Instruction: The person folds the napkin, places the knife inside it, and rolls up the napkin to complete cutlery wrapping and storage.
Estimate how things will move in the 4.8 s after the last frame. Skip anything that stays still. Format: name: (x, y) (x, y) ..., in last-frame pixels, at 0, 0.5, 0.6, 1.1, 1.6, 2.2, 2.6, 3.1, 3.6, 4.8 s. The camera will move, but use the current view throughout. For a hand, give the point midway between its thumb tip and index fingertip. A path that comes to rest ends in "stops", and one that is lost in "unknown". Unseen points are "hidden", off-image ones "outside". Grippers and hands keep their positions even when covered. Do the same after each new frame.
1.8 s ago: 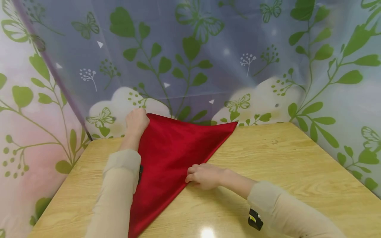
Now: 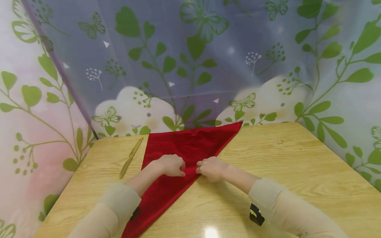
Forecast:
red cloth napkin: (177, 152) (175, 160) (174, 160) (175, 160) (176, 160) (178, 160) (185, 161) (194, 163) (206, 167) (207, 167)
left hand: (182, 171) (192, 178) (194, 178) (193, 178) (187, 179) (172, 193) (169, 193) (170, 191) (174, 191) (137, 195)
right hand: (202, 172) (205, 167) (204, 167) (203, 167) (212, 157) (220, 154) (230, 161) (242, 170) (251, 182) (290, 177)

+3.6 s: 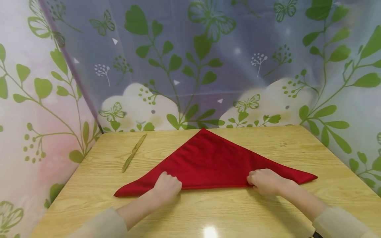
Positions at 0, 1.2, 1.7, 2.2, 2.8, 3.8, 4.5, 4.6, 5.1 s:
gold table knife: (135, 152) (135, 152) (135, 152) (135, 152) (134, 151) (131, 155) (133, 156) (132, 156) (147, 149)
left hand: (175, 187) (139, 189) (135, 187) (134, 187) (128, 164) (129, 162) (129, 162) (129, 163) (138, 158)
right hand: (252, 182) (291, 179) (291, 182) (282, 183) (280, 181) stops

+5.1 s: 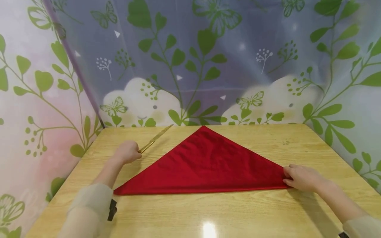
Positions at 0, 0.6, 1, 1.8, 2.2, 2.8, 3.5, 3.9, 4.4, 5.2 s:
gold table knife: (148, 145) (193, 161) (203, 174) (211, 183) (211, 185) stops
left hand: (139, 154) (174, 167) (183, 174) (188, 180) (188, 180) (189, 181) (188, 183) (189, 185) (190, 187) (173, 178)
right hand: (281, 178) (273, 176) (274, 177) stops

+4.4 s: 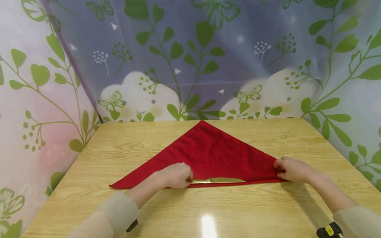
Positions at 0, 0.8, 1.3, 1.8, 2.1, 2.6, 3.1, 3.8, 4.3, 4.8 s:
left hand: (189, 181) (172, 172) (132, 177) (119, 179) (116, 180) (115, 181) (127, 163) (164, 145) (188, 150) (203, 155)
right hand: (272, 171) (275, 170) (278, 169) (278, 170) (279, 170) (278, 169) (278, 170) (278, 169) (273, 169) (249, 158)

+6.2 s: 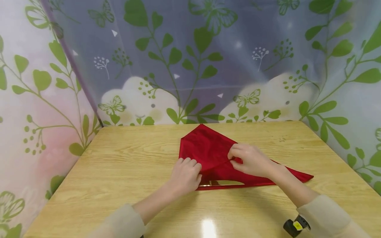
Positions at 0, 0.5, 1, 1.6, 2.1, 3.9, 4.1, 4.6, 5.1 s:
left hand: (197, 171) (189, 182) (192, 185) (192, 185) (194, 185) (195, 186) (195, 186) (197, 185) (203, 179)
right hand: (229, 159) (235, 172) (237, 181) (238, 184) (245, 177) unknown

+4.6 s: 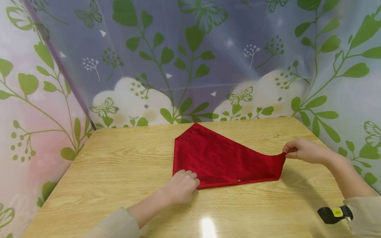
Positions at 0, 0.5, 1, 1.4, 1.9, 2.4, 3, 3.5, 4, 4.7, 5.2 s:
red cloth napkin: (214, 160) (214, 159) (215, 158) (210, 160) (209, 160) (204, 161) (201, 160) stops
left hand: (192, 185) (198, 178) (211, 166) (216, 158) (208, 157) (185, 162) (174, 177) (169, 186) (175, 181) (176, 183) (183, 187)
right hand: (279, 155) (257, 151) (236, 153) (221, 157) (217, 155) (232, 173) (230, 178) (226, 182) (226, 179) (219, 183) (219, 183)

